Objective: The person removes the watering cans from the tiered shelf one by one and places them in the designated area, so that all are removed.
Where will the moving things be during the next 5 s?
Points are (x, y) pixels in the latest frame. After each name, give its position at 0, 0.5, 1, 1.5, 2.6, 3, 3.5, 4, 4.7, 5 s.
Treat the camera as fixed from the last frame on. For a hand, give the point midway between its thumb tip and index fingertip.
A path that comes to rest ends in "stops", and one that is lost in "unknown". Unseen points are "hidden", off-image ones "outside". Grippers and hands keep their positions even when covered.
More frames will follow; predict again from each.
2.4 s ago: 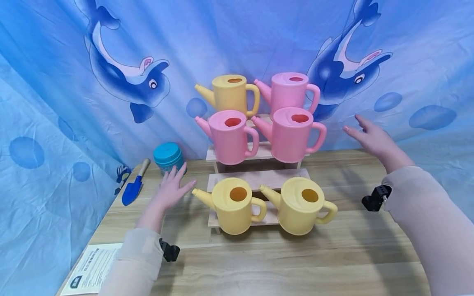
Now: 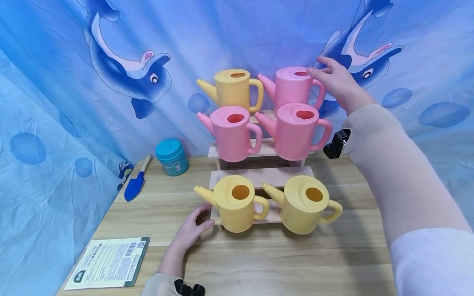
pink watering can: (293, 87) (293, 87) (293, 87) (297, 87) (327, 93) (339, 101) (341, 125) (335, 143) (326, 151) (325, 153)
right hand: (312, 60) (305, 64) (305, 67) (310, 67) (346, 68) (362, 77) (360, 106) (353, 129) (345, 142) (342, 145)

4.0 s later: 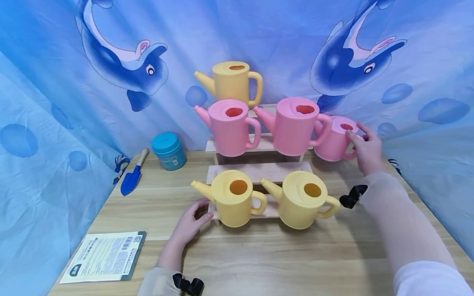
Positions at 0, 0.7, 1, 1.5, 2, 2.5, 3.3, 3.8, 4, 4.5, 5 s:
pink watering can: (336, 139) (325, 147) (324, 148) (324, 148) (324, 149) (316, 154) stops
right hand: (353, 125) (344, 138) (341, 141) (339, 142) (338, 142) (353, 120) (325, 67) (292, 59) (273, 59) (248, 60) (243, 64)

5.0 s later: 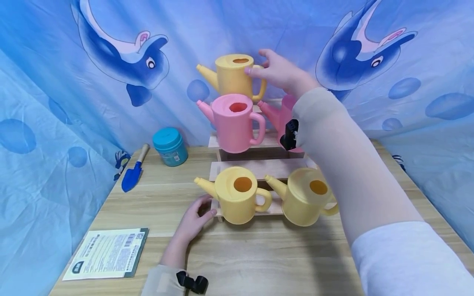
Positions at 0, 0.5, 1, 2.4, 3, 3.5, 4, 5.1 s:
yellow watering can: (235, 76) (235, 76) (235, 76) (254, 79) (269, 80) (284, 78) (297, 77) (324, 79)
right hand: (248, 57) (246, 52) (240, 53) (262, 56) (278, 57) (297, 56) (311, 57) (344, 56)

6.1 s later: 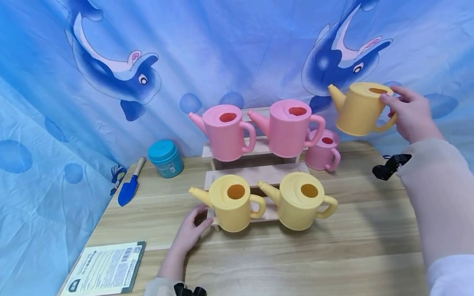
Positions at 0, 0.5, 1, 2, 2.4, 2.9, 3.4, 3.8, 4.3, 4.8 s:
yellow watering can: (363, 109) (375, 127) (364, 149) (359, 149) (359, 149) (356, 156) stops
right hand: (386, 90) (396, 112) (379, 137) (372, 142) (373, 141) (374, 135) (350, 107) (322, 102) (303, 106) (306, 108)

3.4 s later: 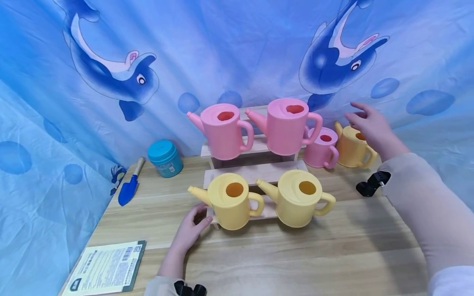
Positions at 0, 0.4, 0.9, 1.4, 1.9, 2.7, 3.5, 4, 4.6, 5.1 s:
pink watering can: (286, 127) (286, 127) (286, 127) (291, 127) (307, 127) (334, 130) (339, 154) (333, 167) (332, 173) (334, 173)
right hand: (347, 105) (319, 100) (301, 105) (304, 106) (322, 106) (357, 111) (359, 141) (350, 157) (348, 165) (347, 166)

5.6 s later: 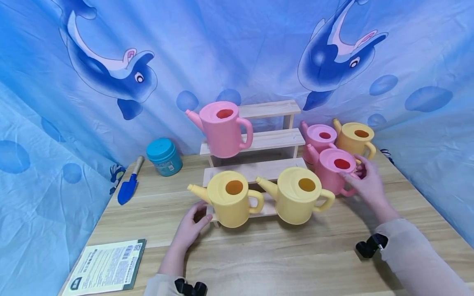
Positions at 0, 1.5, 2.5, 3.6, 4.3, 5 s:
pink watering can: (221, 130) (221, 130) (221, 129) (260, 127) (295, 122) (342, 120)
right hand: (348, 163) (261, 113) (226, 112) (267, 107) (309, 100) (364, 98)

